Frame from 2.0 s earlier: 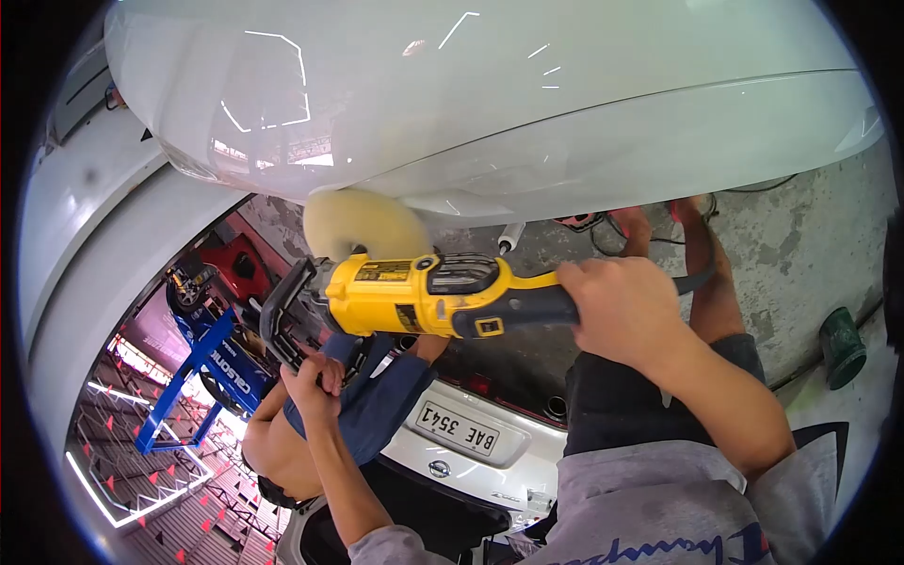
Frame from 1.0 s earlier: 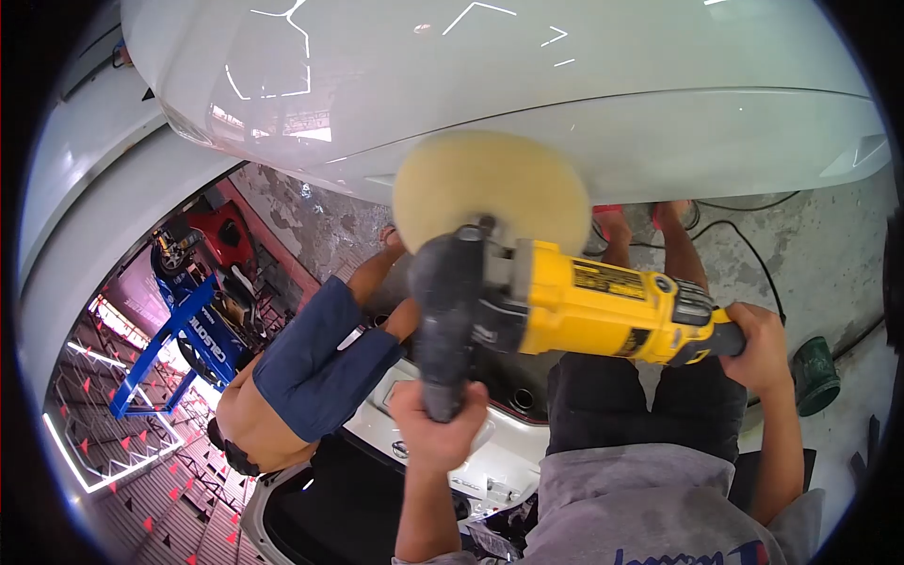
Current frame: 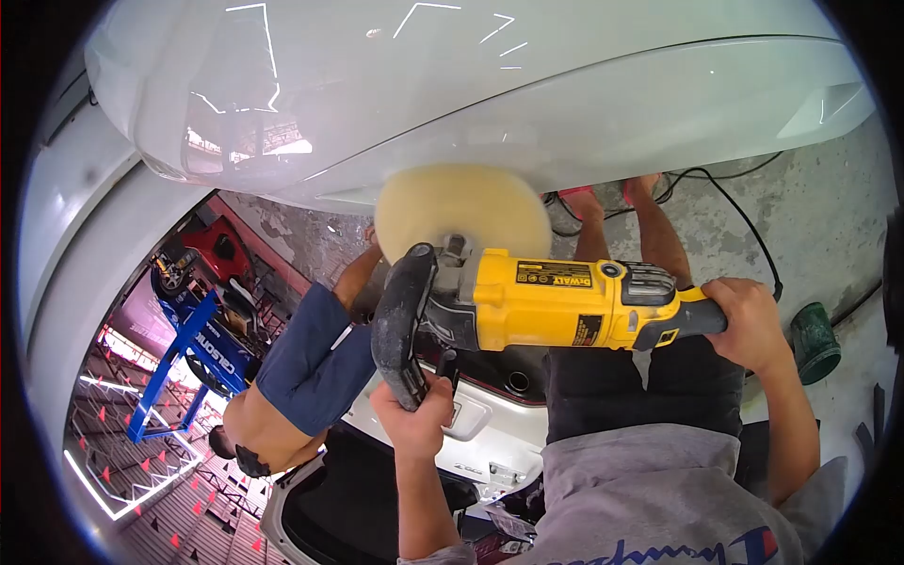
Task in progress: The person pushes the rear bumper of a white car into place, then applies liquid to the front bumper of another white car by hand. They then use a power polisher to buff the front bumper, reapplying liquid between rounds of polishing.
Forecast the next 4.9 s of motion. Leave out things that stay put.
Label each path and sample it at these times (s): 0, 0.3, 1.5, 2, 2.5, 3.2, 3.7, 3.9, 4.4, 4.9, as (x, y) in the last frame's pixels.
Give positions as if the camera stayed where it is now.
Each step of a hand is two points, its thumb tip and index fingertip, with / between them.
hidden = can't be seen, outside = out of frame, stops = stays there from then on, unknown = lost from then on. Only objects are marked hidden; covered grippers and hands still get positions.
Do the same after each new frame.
yellow and black power polisher: (511, 299) (440, 287) (538, 300) (544, 305) (478, 308) (477, 306) (553, 305) (499, 298) (563, 282) (557, 287)
left hand: (438, 385)/(433, 391) (369, 367)/(368, 378) (507, 392)/(497, 398) (523, 416)/(500, 398) (442, 421)/(403, 391) (435, 429)/(382, 398) (551, 468)/(496, 421) (489, 445)/(436, 405) (576, 424)/(537, 394) (558, 402)/(526, 377)
right hand: (706, 324)/(708, 298) (650, 298)/(645, 270) (646, 292)/(650, 267) (586, 376)/(587, 271) (509, 395)/(536, 282) (509, 403)/(533, 287) (604, 409)/(620, 282) (550, 390)/(562, 275) (617, 357)/(613, 251) (600, 343)/(594, 250)

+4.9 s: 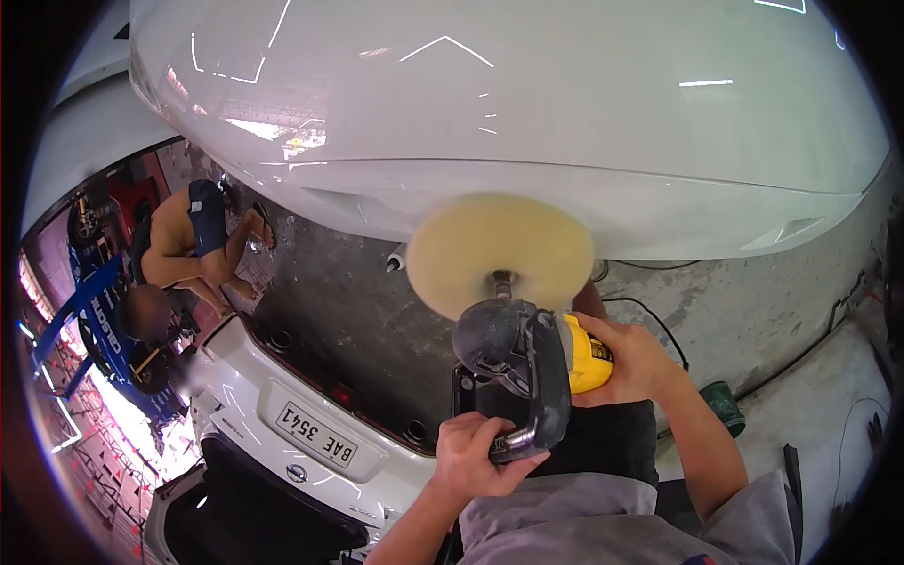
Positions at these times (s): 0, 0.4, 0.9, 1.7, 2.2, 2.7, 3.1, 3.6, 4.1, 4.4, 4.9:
yellow and black power polisher: (544, 346) (532, 336) (500, 327) (507, 344) (477, 337) (574, 346) (487, 336) (497, 332) (530, 335) (480, 330) (576, 343)
left hand: (538, 453)/(505, 429) (527, 447)/(490, 421) (480, 439)/(451, 418) (474, 422)/(464, 419) (448, 413)/(448, 408) (560, 431)/(536, 408) (467, 404)/(466, 412) (488, 408)/(478, 410) (527, 419)/(504, 401) (485, 402)/(473, 402) (573, 429)/(552, 413)
right hand: (577, 400)/(577, 317) (566, 391)/(566, 307) (544, 377)/(535, 285) (539, 383)/(530, 312) (517, 369)/(498, 306) (608, 381)/(594, 318) (531, 362)/(509, 303) (541, 359)/(517, 300) (569, 362)/(546, 302) (529, 353)/(502, 301) (608, 378)/(601, 315)

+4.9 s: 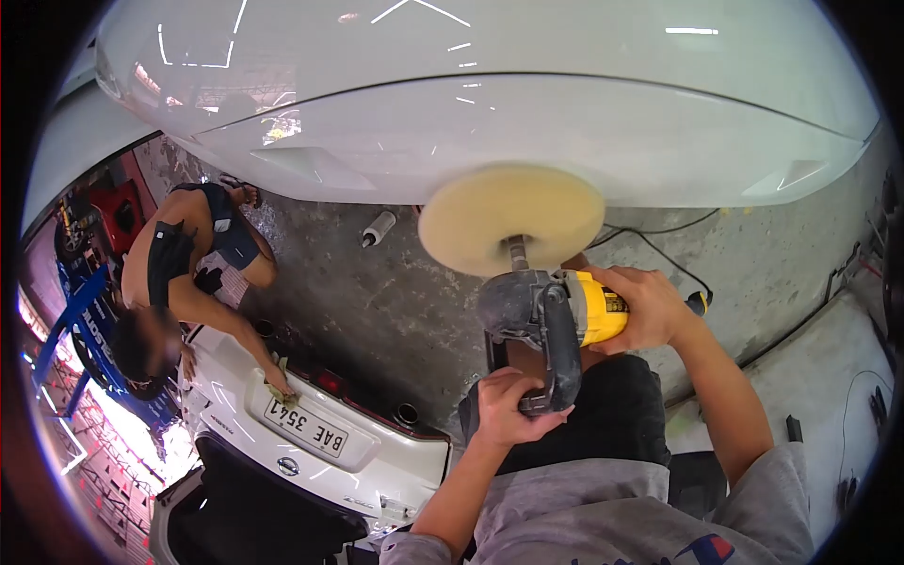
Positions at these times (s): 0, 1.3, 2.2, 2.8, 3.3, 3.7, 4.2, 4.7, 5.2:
yellow and black power polisher: (562, 304) (546, 301) (411, 291) (601, 301) (588, 319) (577, 297) (451, 283) (441, 294) (489, 312)
left hand: (564, 404)/(539, 386) (522, 451)/(476, 434) (332, 427)/(328, 421) (600, 459)/(553, 450) (572, 442)/(523, 453) (562, 445)/(514, 444) (349, 451)/(367, 426) (351, 433)/(351, 423) (453, 416)/(433, 423)
right hand: (602, 344)/(589, 271) (602, 370)/(585, 263) (477, 364)/(472, 250) (648, 367)/(634, 260) (637, 372)/(614, 284) (629, 351)/(604, 267) (537, 347)/(499, 247) (498, 371)/(494, 257) (537, 366)/(526, 278)

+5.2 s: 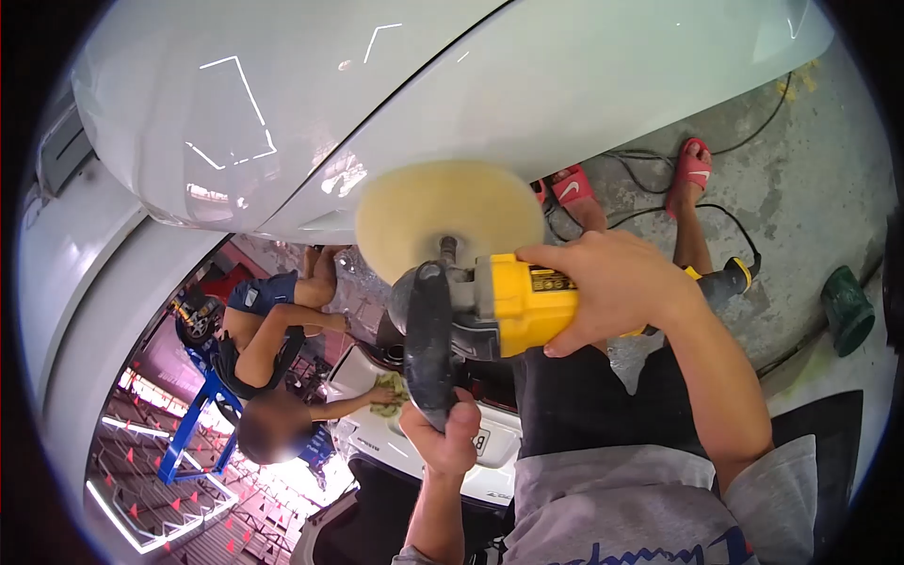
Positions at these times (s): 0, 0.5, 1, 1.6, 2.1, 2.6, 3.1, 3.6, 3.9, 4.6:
yellow and black power polisher: (501, 301) (585, 273) (636, 269) (564, 278) (506, 290) (410, 302) (398, 296) (307, 308) (335, 300) (383, 295)
left hand: (467, 403)/(474, 411) (573, 406)/(567, 393) (629, 381)/(618, 388) (569, 365)/(568, 372) (514, 362)/(509, 370) (395, 392)/(389, 372) (373, 399)/(370, 376) (273, 352)/(293, 353) (300, 373)/(311, 356) (378, 396)/(362, 383)
right hand: (567, 344)/(541, 257) (659, 305)/(607, 229) (696, 300)/(646, 216) (622, 302)/(579, 232) (547, 322)/(521, 250) (481, 360)/(476, 239) (481, 384)/(493, 265) (356, 350)/(367, 264) (407, 361)/(412, 267) (482, 372)/(469, 267)

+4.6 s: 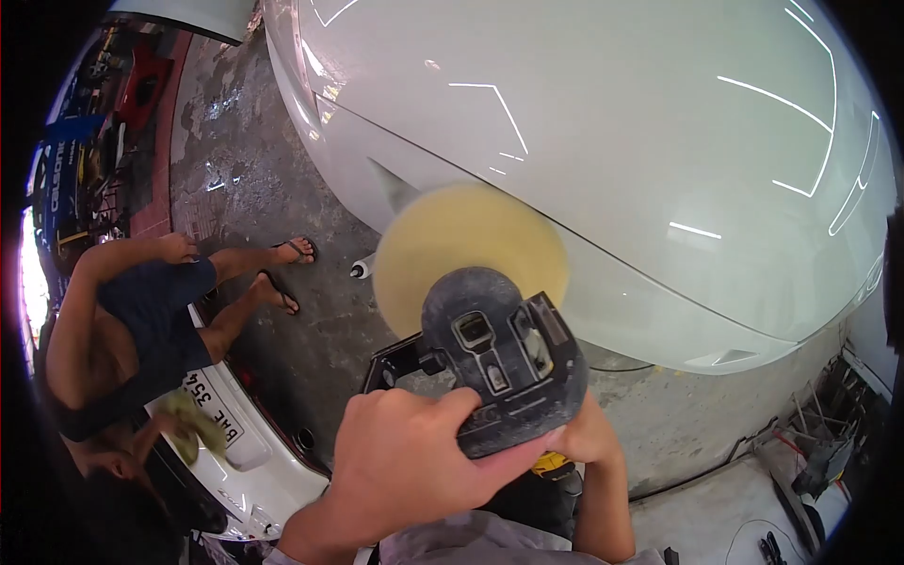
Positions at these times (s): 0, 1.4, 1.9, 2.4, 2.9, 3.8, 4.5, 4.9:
yellow and black power polisher: (487, 346) (457, 338) (513, 363) (424, 324) (547, 380) (485, 381) (515, 359) (517, 357)
left hand: (526, 443)/(475, 422) (444, 411)/(416, 404) (529, 459)/(494, 433) (399, 387)/(350, 359) (554, 474)/(516, 459) (467, 436)/(450, 418) (531, 451)/(487, 427) (527, 455)/(491, 434)
right hand: (518, 442)/(531, 366) (488, 401)/(507, 314) (544, 433)/(560, 358) (448, 406)/(481, 317) (562, 453)/(577, 384) (506, 425)/(523, 354) (549, 428)/(562, 346) (547, 425)/(565, 348)

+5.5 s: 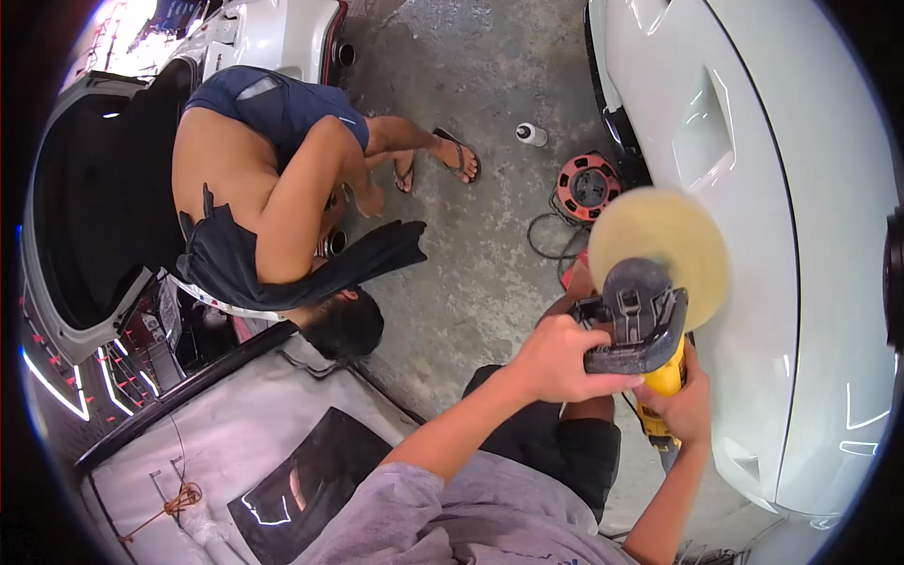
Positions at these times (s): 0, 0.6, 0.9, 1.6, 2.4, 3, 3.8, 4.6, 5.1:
yellow and black power polisher: (650, 325) (652, 347) (651, 311) (624, 286) (724, 291) (704, 216) (639, 315) (628, 314) (629, 326)
left hand: (627, 380)/(603, 353) (626, 396)/(602, 375) (609, 364)/(593, 342) (581, 317)/(562, 306) (730, 378)/(708, 327) (690, 259)/(647, 217) (597, 377)/(588, 343) (588, 356)/(570, 327) (597, 379)/(582, 350)
right hand: (638, 387)/(670, 336) (630, 407)/(669, 360) (628, 375)/(673, 331) (613, 341)/(656, 295) (683, 377)/(720, 318) (665, 293)/(699, 248) (610, 377)/(655, 340) (608, 372)/(653, 332) (606, 379)/(648, 342)

